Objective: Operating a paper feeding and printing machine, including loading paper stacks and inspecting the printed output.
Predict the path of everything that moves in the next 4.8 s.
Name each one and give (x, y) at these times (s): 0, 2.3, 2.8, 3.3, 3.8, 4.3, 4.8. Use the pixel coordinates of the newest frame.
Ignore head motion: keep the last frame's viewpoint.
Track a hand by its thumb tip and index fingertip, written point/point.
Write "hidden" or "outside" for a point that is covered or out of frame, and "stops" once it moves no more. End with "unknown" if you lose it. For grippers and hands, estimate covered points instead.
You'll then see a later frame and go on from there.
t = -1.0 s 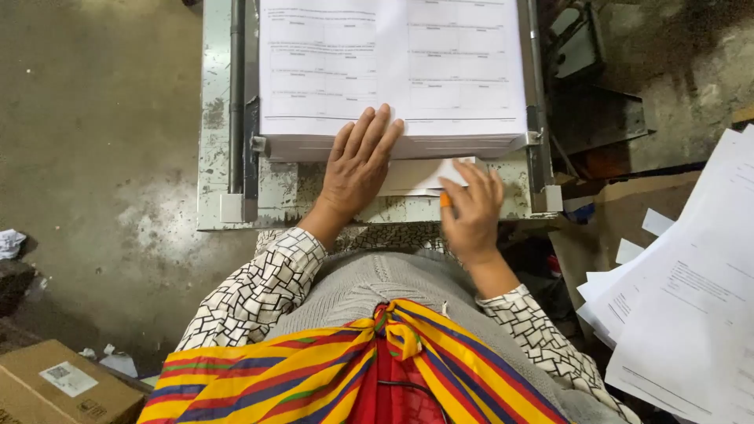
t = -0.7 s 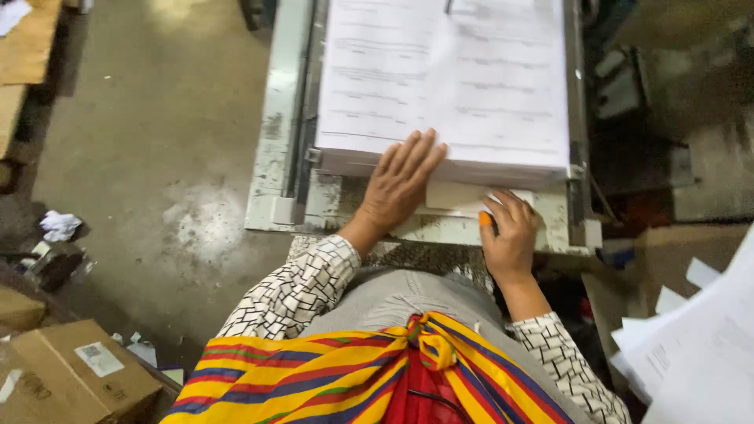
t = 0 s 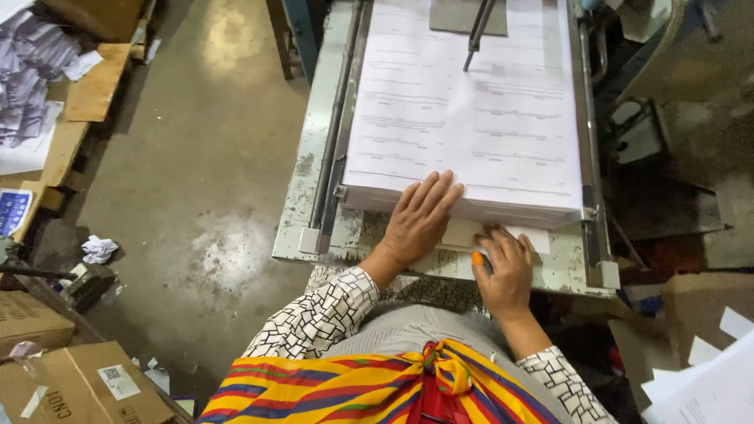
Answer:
clear plastic bottle with orange cap: hidden hidden hidden (699, 218) (583, 91) (554, 110) (554, 110)
left hand: (445, 212)/(462, 185) (456, 228)/(474, 190) (455, 227)/(472, 189) (445, 232)/(462, 187) (433, 227)/(461, 186) (427, 269)/(438, 216) (152, 209)/(173, 177)

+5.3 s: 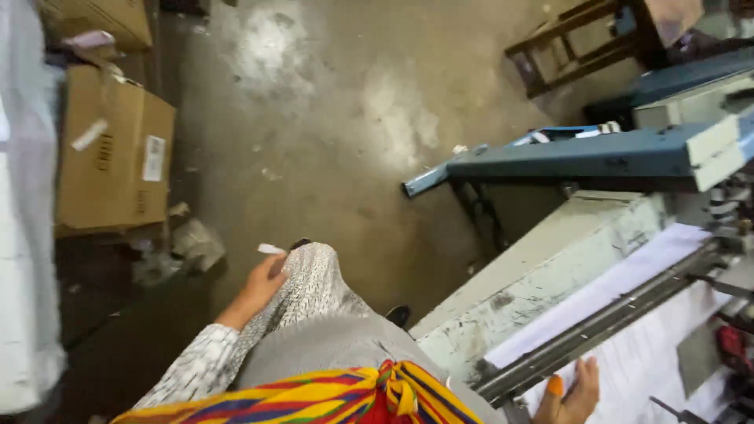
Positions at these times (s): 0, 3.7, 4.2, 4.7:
left hand: (287, 273)/(286, 257) outside outside outside

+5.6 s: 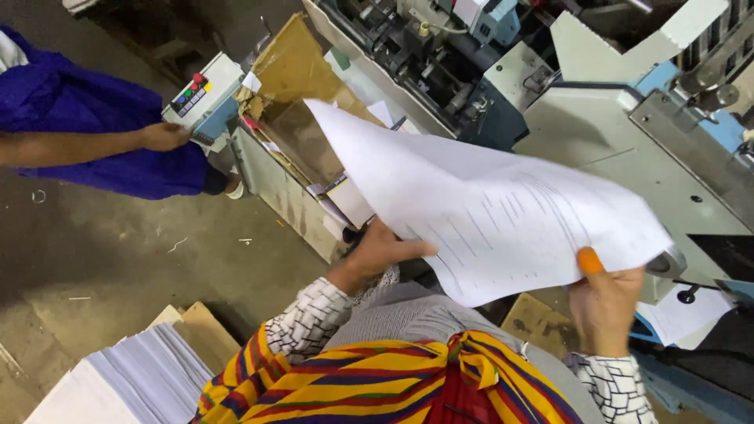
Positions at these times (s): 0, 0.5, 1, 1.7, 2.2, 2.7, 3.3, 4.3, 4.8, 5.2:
large white printed sheet: (489, 212) (524, 234) (606, 219) (616, 231) (625, 251) (681, 275) (727, 276) outside outside outside
left hand: (426, 244)/(420, 205) (358, 206)/(389, 178) (433, 210)/(434, 192) (448, 189)/(444, 162) (447, 198)/(448, 168) (480, 206)/(479, 173) (508, 212)/(505, 185) (529, 54)/(530, 42) (584, 41)/(581, 21) (625, 33)/(619, 10)
right hand: (582, 251)/(612, 220) (598, 265)/(619, 224) (692, 287)/(726, 254) (651, 299)/(660, 280) (659, 306)/(669, 283) (686, 313)/(691, 292) (716, 311)/(720, 295) (663, 200)/(671, 208) (685, 195)/(692, 192) (745, 189)/outside

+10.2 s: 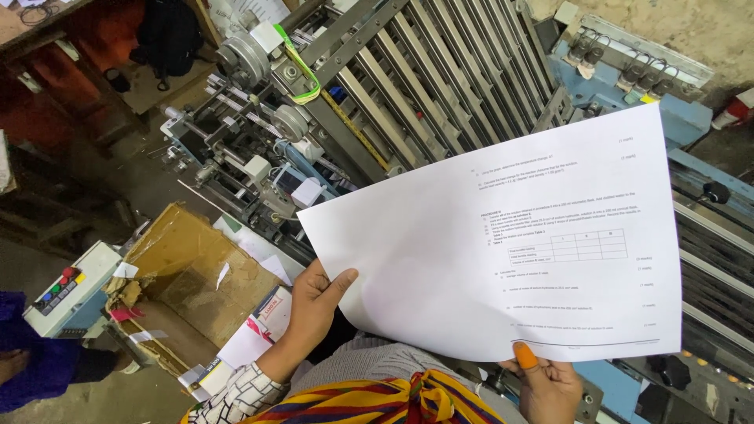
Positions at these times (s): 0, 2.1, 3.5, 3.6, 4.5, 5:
large white printed sheet: (494, 243) (572, 287) (565, 285) (565, 285) (574, 282) (567, 278)
left hand: (351, 273)/(353, 250) (265, 87)/(256, 89) (242, 75)/(231, 78) (247, 80)/(233, 72) (363, 213)/(362, 134) (362, 259)/(357, 205)
right hand: (521, 348)/(531, 340) (606, 392)/(619, 374) (604, 394)/(624, 379) (603, 394)/(621, 381) stops

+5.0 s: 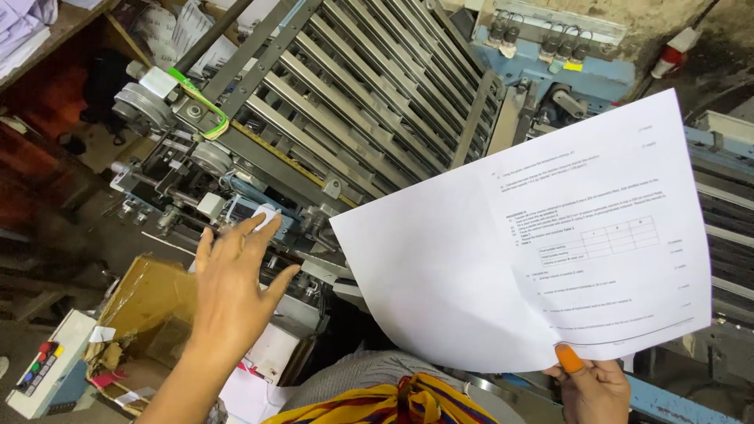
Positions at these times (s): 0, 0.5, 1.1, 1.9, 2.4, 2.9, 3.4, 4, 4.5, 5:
large white printed sheet: (515, 247) (511, 250) (533, 272) outside outside outside outside outside hidden outside
left hand: (295, 269)/(276, 219) (318, 288)/(304, 242) (335, 328)/(328, 284) outside outside outside outside outside outside outside
right hand: (564, 349)/(575, 333) (564, 354)/(568, 341) (581, 395)/(584, 381) outside outside unknown

